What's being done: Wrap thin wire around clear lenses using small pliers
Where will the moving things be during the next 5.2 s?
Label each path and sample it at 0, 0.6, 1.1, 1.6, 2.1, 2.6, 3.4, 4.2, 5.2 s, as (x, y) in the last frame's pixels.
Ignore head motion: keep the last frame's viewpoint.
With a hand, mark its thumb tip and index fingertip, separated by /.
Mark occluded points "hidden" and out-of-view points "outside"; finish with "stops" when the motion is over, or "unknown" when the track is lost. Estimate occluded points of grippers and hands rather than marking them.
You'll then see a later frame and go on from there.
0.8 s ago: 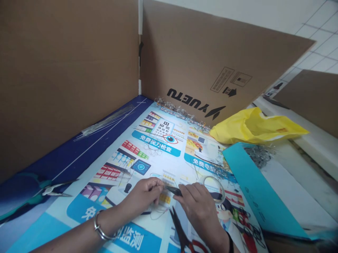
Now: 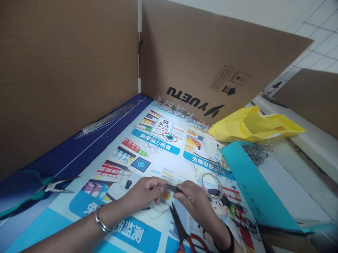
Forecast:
small dark pliers: (176, 190) (175, 190) (173, 193) (173, 193) (172, 193) (174, 188) (187, 176) (179, 193) (174, 196)
clear lens with thin wire: (161, 201) (160, 201) (159, 202) (159, 203) (159, 203) (159, 198) (160, 193) (158, 199) (157, 205)
left hand: (164, 188)/(167, 191) (163, 188)/(162, 193) (163, 188)/(162, 192) (164, 187)/(162, 192) (165, 186)/(162, 193) (164, 182)/(160, 189) (159, 178)/(159, 184) (162, 182)/(160, 187) (164, 191)/(160, 195)
right hand: (175, 194)/(177, 194) (173, 192)/(175, 196) (173, 197)/(176, 190) (175, 196)/(174, 185) (176, 197)/(174, 185) (176, 194)/(176, 185) (184, 180)/(179, 178) (177, 197)/(177, 189) (174, 201)/(176, 191)

